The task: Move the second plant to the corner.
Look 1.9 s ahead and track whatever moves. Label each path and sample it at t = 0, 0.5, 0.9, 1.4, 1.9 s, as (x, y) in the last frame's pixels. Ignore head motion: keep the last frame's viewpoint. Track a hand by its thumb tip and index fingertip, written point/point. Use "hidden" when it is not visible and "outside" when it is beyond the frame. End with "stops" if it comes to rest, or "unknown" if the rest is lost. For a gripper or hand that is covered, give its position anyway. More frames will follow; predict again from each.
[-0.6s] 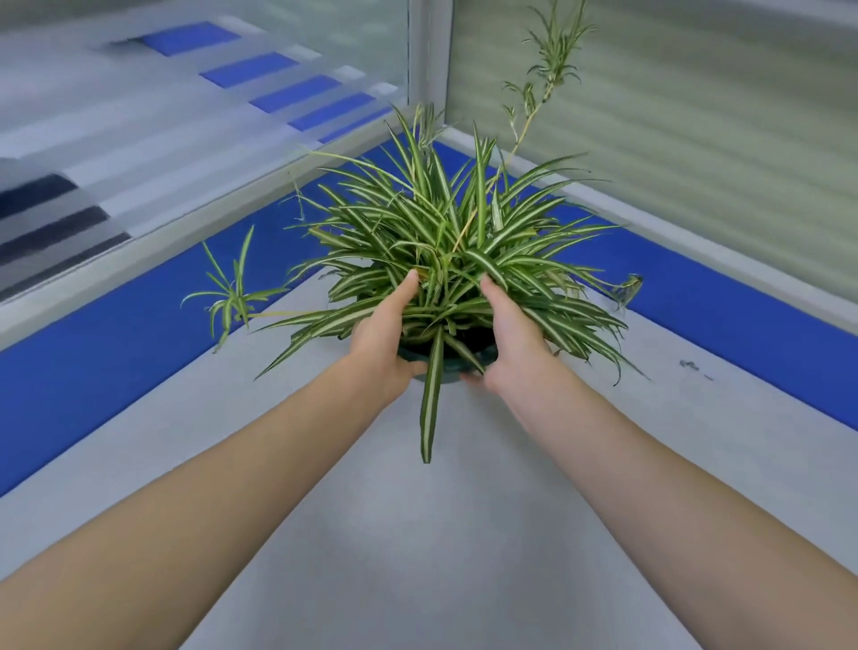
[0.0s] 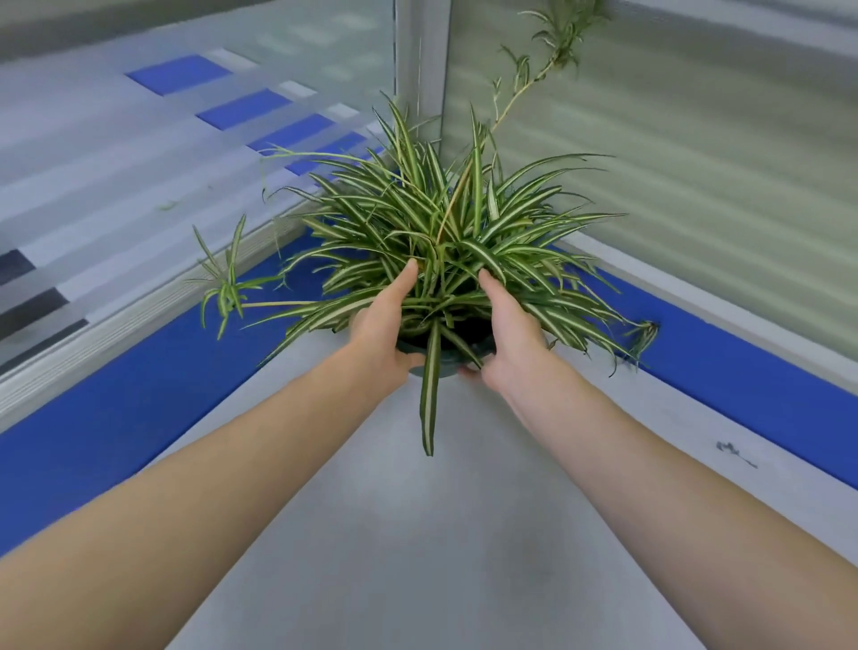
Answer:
potted spider plant: (444, 265) (437, 225) (430, 215) stops
left hand: (422, 261)/(420, 286) (418, 222)/(419, 245) (413, 204)/(401, 235) (418, 201)/(393, 233) (406, 237)/(384, 268)
right hand: (466, 265)/(473, 300) (462, 234)/(466, 260) (453, 228)/(457, 253) (451, 226)/(457, 252) (441, 238)/(447, 261)

